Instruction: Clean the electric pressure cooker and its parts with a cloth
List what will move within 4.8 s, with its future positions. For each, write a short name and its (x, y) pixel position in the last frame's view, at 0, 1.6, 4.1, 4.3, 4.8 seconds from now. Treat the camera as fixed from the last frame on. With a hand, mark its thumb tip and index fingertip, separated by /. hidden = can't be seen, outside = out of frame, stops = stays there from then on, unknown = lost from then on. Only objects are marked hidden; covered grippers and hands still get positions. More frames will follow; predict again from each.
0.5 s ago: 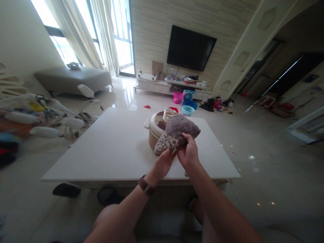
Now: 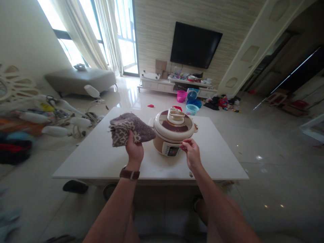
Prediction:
brown patterned cloth: (130, 130) hidden hidden (163, 152) (163, 152)
right hand: (181, 142)/(183, 143) (189, 144)/(189, 138) (183, 144)/(189, 138) (182, 144)/(189, 138) (183, 144)/(189, 135)

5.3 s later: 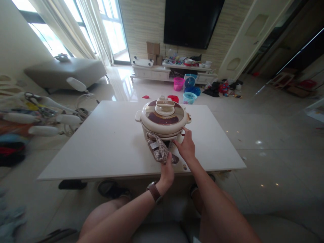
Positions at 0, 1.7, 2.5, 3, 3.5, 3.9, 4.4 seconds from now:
brown patterned cloth: (160, 149) (158, 135) (158, 150) (160, 151) (161, 151) (165, 141) (175, 138)
left hand: (168, 151)/(167, 148) (171, 150)/(169, 135) (166, 151)/(164, 150) unknown
right hand: (175, 138)/(181, 127) (183, 136)/(191, 126) (183, 134)/(190, 128) (182, 134)/(188, 129) (186, 134)/(190, 130) (191, 138)/(186, 145) (188, 140)/(180, 137)

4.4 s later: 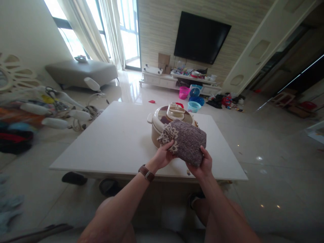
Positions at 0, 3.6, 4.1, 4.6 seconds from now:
brown patterned cloth: (184, 141) (189, 146) (199, 144) (200, 148)
left hand: (174, 140)/(178, 140) (159, 138)/(160, 138) stops
right hand: (197, 144)/(189, 141) (192, 143)/(190, 142) (201, 143)/(199, 143) unknown

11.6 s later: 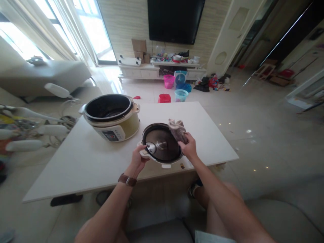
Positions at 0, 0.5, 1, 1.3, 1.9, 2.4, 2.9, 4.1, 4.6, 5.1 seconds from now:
brown patterned cloth: (178, 132) (163, 137) (165, 143) (164, 143) (167, 137) (166, 137) (162, 138) (167, 141) (174, 126) (159, 141)
left hand: (147, 147)/(145, 145) (153, 145)/(152, 142) (151, 145)/(152, 144) (149, 147)/(151, 143) (147, 146)/(148, 145) (149, 146)/(150, 145) (148, 143)/(148, 145) (148, 143)/(148, 144) (149, 142)/(149, 144) (148, 139)/(150, 143)
right hand: (180, 141)/(180, 138) (163, 148)/(160, 138) (164, 155)/(160, 146) (162, 156)/(158, 146) (165, 148)/(162, 139) (163, 146)/(162, 137) (162, 151)/(156, 144) (167, 139)/(165, 138) (172, 135)/(172, 135) (164, 154)/(157, 149)

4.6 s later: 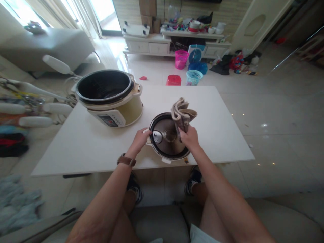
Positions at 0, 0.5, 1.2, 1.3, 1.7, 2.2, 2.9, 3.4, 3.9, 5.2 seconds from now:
brown patterned cloth: (183, 116) (162, 132) (209, 114) (202, 115) (162, 129) (173, 130) (164, 134) (172, 135) hidden (171, 125)
right hand: (179, 127)/(179, 126) (167, 147)/(160, 140) (206, 118)/(207, 117) (195, 121)/(195, 122) (166, 143)/(158, 131) (174, 139)/(174, 138) (167, 141)/(166, 142) (172, 137)/(172, 137) unknown

